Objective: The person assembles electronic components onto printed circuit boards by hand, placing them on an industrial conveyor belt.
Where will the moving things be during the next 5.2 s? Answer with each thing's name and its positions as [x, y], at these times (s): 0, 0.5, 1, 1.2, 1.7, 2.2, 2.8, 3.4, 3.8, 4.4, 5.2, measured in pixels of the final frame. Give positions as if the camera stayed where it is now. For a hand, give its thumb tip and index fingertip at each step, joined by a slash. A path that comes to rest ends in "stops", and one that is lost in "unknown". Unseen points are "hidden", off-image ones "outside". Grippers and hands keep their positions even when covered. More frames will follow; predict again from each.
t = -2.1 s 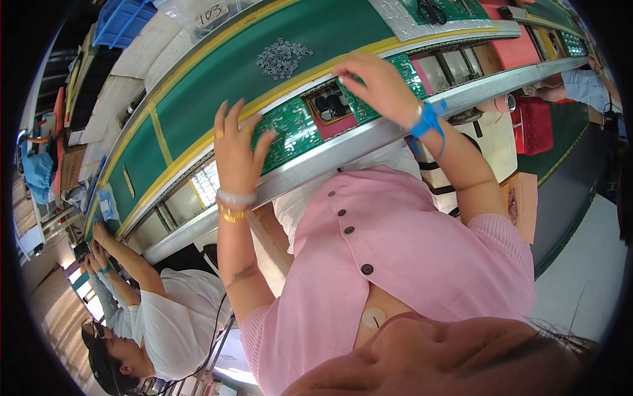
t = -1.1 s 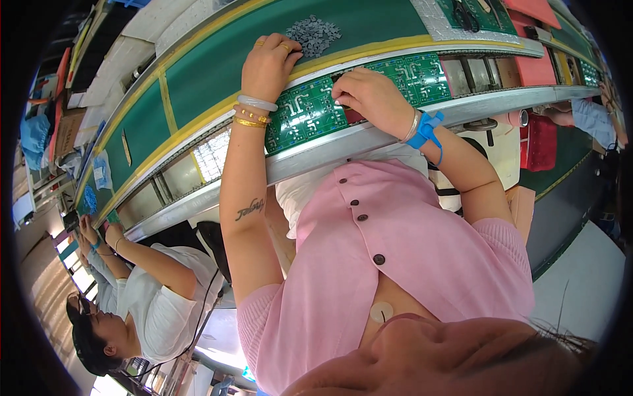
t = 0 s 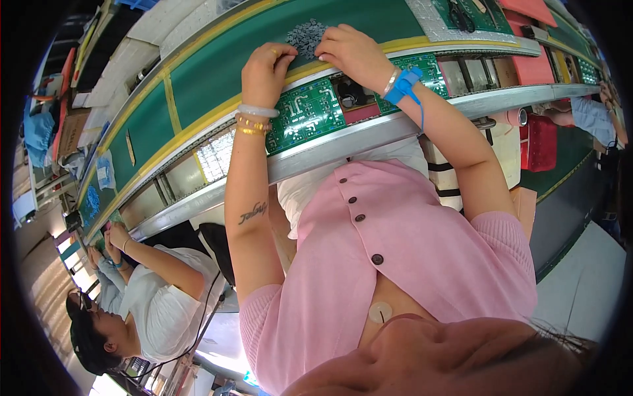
green printed circuit board: [303, 116] [303, 116] [303, 116] [303, 116] [303, 116] [303, 116] [328, 107] [316, 109] stops
left hand: [292, 61]/[295, 55] [318, 97]/[318, 89] [315, 96]/[316, 89] [292, 65]/[289, 60] [272, 88]/[270, 83] [267, 124]/[268, 116] [317, 98]/[314, 93] [322, 99]/[320, 95] [281, 59]/[275, 55] [291, 47]/[287, 43] [283, 76]/[283, 71]
right hand: [324, 60]/[322, 54] [321, 63]/[319, 57] [326, 58]/[324, 50] [324, 90]/[325, 84] [314, 117]/[312, 114] [317, 117]/[316, 114] [307, 61]/[306, 57] [311, 52]/[304, 47] [305, 105]/[304, 99] [317, 119]/[315, 115] [324, 86]/[318, 80]

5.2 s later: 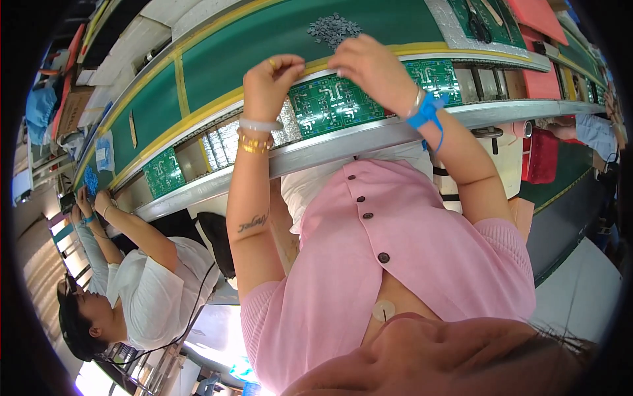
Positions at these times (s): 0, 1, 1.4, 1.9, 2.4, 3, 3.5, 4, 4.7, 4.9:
green printed circuit board: [335, 102] [335, 102] [335, 102] [335, 102] [335, 102] [335, 102] [335, 102] [335, 102] [417, 83] [442, 82]
green printed circuit board: [422, 85] [422, 85] [422, 85] [422, 85] [422, 85] [422, 85] [422, 85] [422, 85] [482, 81] [497, 83]
green printed circuit board: [164, 172] [164, 172] [164, 172] [164, 172] [164, 172] [164, 172] [164, 172] [164, 172] [184, 161] [239, 131]
left hand: [303, 66]/[303, 61] [306, 58]/[300, 54] [318, 42]/[311, 36] [313, 37]/[311, 33] [299, 50]/[300, 47] [302, 92]/[300, 87] [301, 103]/[299, 98] [251, 108]/[248, 99] [184, 162]/[172, 159] [242, 148]/[220, 138]
right hand: [343, 81]/[337, 74] [339, 84]/[337, 77] [314, 114]/[312, 111] unknown

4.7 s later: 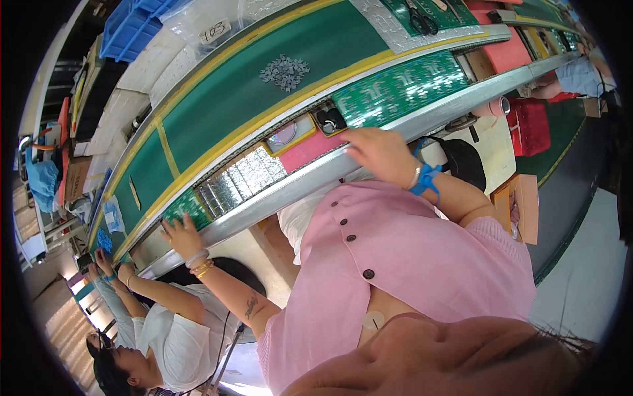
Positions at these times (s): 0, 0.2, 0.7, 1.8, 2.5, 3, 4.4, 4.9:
green printed circuit board: [372, 100] [397, 92] stops
green printed circuit board: [433, 77] [448, 74] stops
green printed circuit board: [188, 213] [229, 180] [305, 136] stops
left hand: [188, 214]/[176, 213] [235, 194]/[214, 189] [290, 90]/[286, 85] [323, 117]/[319, 112] [273, 85]/[268, 81] [269, 83]/[265, 80] [307, 129]/[303, 126] [273, 81]/[267, 80]
right hand: [350, 154]/[345, 140] [356, 112]/[354, 103] [310, 70]/[312, 66] [316, 60]/[314, 54] [338, 129]/[337, 124] [339, 129]/[338, 125] [312, 63]/[309, 57] [324, 131]/[322, 126]

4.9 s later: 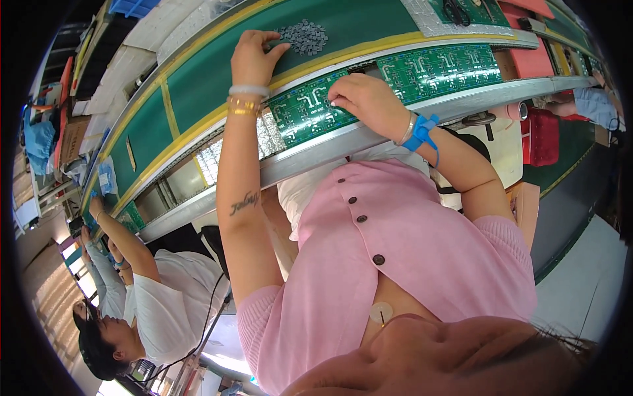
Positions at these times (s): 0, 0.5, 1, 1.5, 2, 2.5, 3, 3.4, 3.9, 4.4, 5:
green printed circuit board: [313, 108] [313, 108] [313, 108] [313, 108] [313, 108] [313, 108] [337, 100] stops
left hand: [288, 47]/[283, 46] [291, 42]/[285, 38] [279, 44]/[276, 43] [290, 45]/[284, 39] [284, 53]/[280, 47] [281, 117]/[283, 110] [315, 99]/[312, 95] [317, 100]/[312, 96] [301, 55]/[294, 53] [299, 55]/[296, 49] [298, 105]/[295, 101]
right hand: [338, 104]/[336, 98] [335, 110]/[334, 105] [329, 45]/[329, 35] [327, 34]/[327, 29] [335, 33]/[333, 28] [360, 91]/[349, 84] [357, 63]/[358, 58] [359, 63]/[359, 57] [332, 115]/[331, 109] [332, 111]/[330, 106] [320, 48]/[319, 44]

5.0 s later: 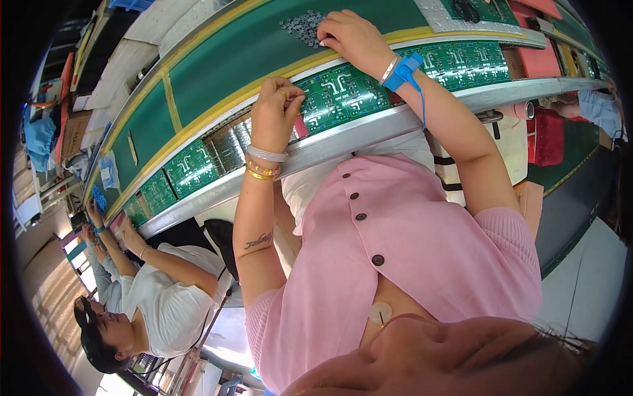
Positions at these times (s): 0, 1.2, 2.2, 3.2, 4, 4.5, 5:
green printed circuit board: [191, 169] [191, 169] [191, 169] [238, 138] [317, 103] stops
left hand: [304, 98]/[300, 94] [302, 37]/[296, 33] [297, 32]/[295, 30] [236, 145]/[237, 140] [334, 89]/[331, 84] [331, 83]/[325, 79] [304, 46]/[300, 42]
right hand: [326, 41]/[325, 36] [321, 112]/[320, 106] [295, 172]/[285, 160] [364, 44]/[356, 35] [352, 23]/[350, 18] [356, 41]/[357, 36] [352, 101]/[351, 96]

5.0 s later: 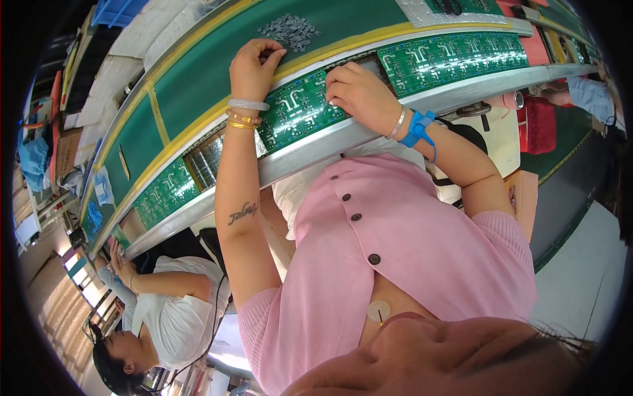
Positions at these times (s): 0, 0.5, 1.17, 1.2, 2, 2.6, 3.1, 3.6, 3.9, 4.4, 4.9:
green printed circuit board: [301, 110] [301, 110] [301, 110] [301, 110] [301, 110] [301, 110] [336, 95] stops
left hand: [285, 52]/[280, 48] [257, 111]/[257, 104] [318, 86]/[315, 82] [318, 87]/[315, 82] [276, 54]/[270, 50] [277, 107]/[279, 99] [310, 92]/[307, 87] [310, 94]/[307, 91] [301, 86]/[298, 80] [293, 61]/[292, 55] [282, 109]/[285, 103]
right hand: [335, 104]/[334, 99] [337, 90]/[333, 85] [320, 32]/[321, 26] [320, 31]/[321, 25] [334, 100]/[333, 95] [335, 103]/[333, 99] [304, 51]/[304, 45] [304, 42]/[301, 36] [320, 71]/[321, 64] [328, 105]/[325, 102] [323, 109]/[323, 105]

